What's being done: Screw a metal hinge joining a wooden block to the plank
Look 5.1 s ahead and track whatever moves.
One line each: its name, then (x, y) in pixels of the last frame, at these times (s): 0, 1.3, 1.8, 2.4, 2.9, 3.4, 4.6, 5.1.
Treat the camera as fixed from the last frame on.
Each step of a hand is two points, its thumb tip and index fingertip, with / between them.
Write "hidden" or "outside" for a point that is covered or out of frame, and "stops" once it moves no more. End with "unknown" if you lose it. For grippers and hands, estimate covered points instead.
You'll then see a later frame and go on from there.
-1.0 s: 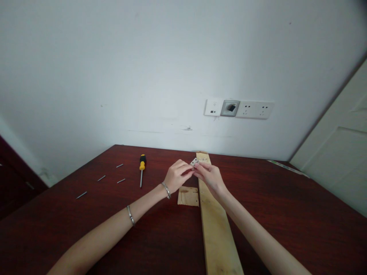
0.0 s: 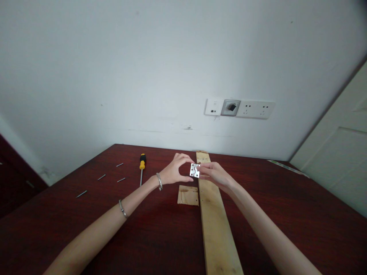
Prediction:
small metal hinge: (195, 170) (194, 167) (197, 171) (197, 194) (200, 196) stops
left hand: (193, 181)/(195, 165) (193, 174)/(194, 162) (196, 179)/(197, 167) (197, 204)/(195, 190) (197, 209)/(196, 192) (197, 209)/(197, 192) stops
right hand: (195, 167)/(195, 172) (196, 174)/(196, 163) (200, 179)/(197, 168) (202, 200)/(200, 190) stops

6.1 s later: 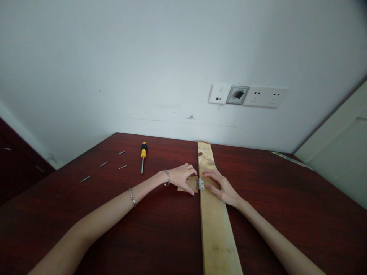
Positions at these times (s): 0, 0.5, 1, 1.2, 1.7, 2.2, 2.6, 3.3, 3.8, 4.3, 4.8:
left hand: (193, 198)/(196, 177) (193, 197)/(196, 177) (193, 197)/(195, 178) (193, 198)/(195, 178) (192, 198)/(194, 178) (193, 199)/(195, 178) (193, 198)/(196, 176) (195, 170)/(196, 160) (138, 145)/(138, 147) (125, 168)/(124, 168) (129, 165)/(124, 167)
right hand: (206, 185)/(202, 178) (206, 184)/(202, 177) (204, 188)/(201, 179) (204, 188)/(201, 179) (203, 188)/(202, 180) (203, 189)/(202, 180) (210, 177)/(206, 174) (219, 171)/(215, 171) (225, 169)/(218, 171) (223, 170)/(217, 171) (221, 170)/(216, 172)

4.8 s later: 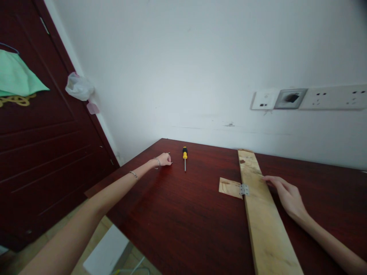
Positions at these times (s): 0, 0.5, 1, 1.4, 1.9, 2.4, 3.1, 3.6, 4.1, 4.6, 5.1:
metal screw: (170, 163) (196, 150) (246, 157) (243, 155) (246, 159) (248, 161) (250, 167) (246, 182) stops
left hand: (173, 163)/(169, 164) (195, 151)/(194, 153) (243, 159)/(242, 161) (243, 157)/(241, 159) (246, 161)/(244, 163) (247, 161)/(245, 163) (245, 163)/(246, 162) (223, 150)/(223, 152) stops
right hand: (271, 179)/(264, 181) (270, 166)/(267, 166) (254, 162)/(251, 159) (249, 162)/(245, 164) (248, 162)/(246, 163) (248, 163)/(245, 164) (248, 169)/(249, 170) (248, 181)/(247, 182) (247, 184)/(246, 184) stops

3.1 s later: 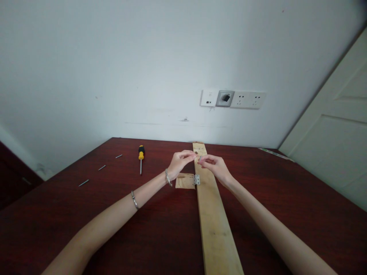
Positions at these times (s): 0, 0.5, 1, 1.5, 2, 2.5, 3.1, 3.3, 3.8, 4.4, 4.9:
metal screw: (199, 160) (198, 173) (197, 174) (197, 175) (198, 175) hidden hidden hidden hidden hidden hidden
metal screw: (84, 183) (84, 183) (84, 183) (84, 183) (84, 183) (84, 183) (84, 183) (84, 183) (83, 184) (87, 181) (157, 148)
left hand: (196, 157)/(196, 156) (178, 147)/(179, 148) (177, 147)/(177, 148) (177, 147)/(177, 149) (176, 147)/(177, 149) (171, 138)/(172, 137) (93, 160)/(95, 161) (77, 176)/(76, 177) (83, 186)/(82, 186) (83, 183)/(81, 183) (155, 151)/(156, 152)
right hand: (198, 162)/(199, 163) (199, 172)/(199, 173) (199, 174)/(198, 175) (198, 175)/(198, 176) (200, 176)/(198, 174) (212, 165)/(209, 166) (212, 168)/(209, 168) (211, 169)/(209, 168) (210, 169)/(208, 169) stops

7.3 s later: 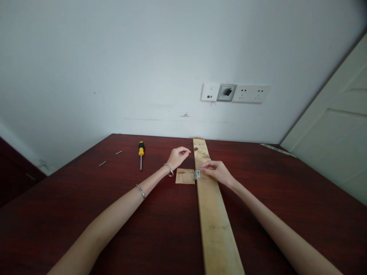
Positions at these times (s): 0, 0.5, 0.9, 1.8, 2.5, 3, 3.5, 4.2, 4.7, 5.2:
metal screw: (103, 163) (103, 163) (103, 163) (103, 163) (103, 163) (103, 163) (103, 163) (103, 164) (116, 147) (193, 150)
left hand: (189, 152)/(191, 154) (185, 150)/(186, 152) (185, 150)/(186, 152) (183, 151)/(185, 153) (182, 149)/(185, 151) (164, 145)/(166, 145) (102, 162)/(99, 162) (102, 166)/(99, 168) (115, 149)/(114, 151) (191, 153)/(191, 153)
right hand: (200, 170)/(201, 171) (200, 176)/(199, 176) (199, 177)/(199, 177) (200, 179)/(200, 177) (213, 165)/(210, 166) (217, 163)/(213, 163) (214, 166)/(211, 165) (213, 166)/(211, 166) (213, 166)/(210, 166) (210, 164)/(207, 162)

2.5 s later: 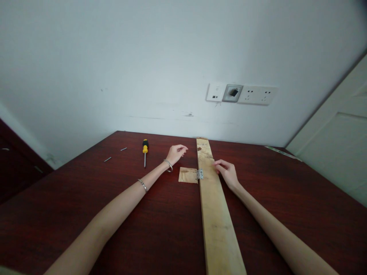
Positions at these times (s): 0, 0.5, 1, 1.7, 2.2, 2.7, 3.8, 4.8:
metal screw: (107, 159) (107, 159) (107, 159) (108, 160) (122, 144) (196, 149) (203, 152) (203, 158)
left hand: (186, 148)/(188, 150) (168, 143)/(170, 143) (108, 158)/(105, 157) (107, 162)/(105, 163) (120, 146)/(119, 147) (194, 152)/(194, 153) (200, 167)/(200, 152) (194, 188)/(193, 171)
right hand: (216, 166)/(214, 166) (220, 164)/(217, 163) (217, 166)/(215, 165) (217, 166)/(214, 166) (216, 166)/(213, 166) (214, 164)/(211, 163) (203, 153)/(202, 154) (202, 158)/(202, 159)

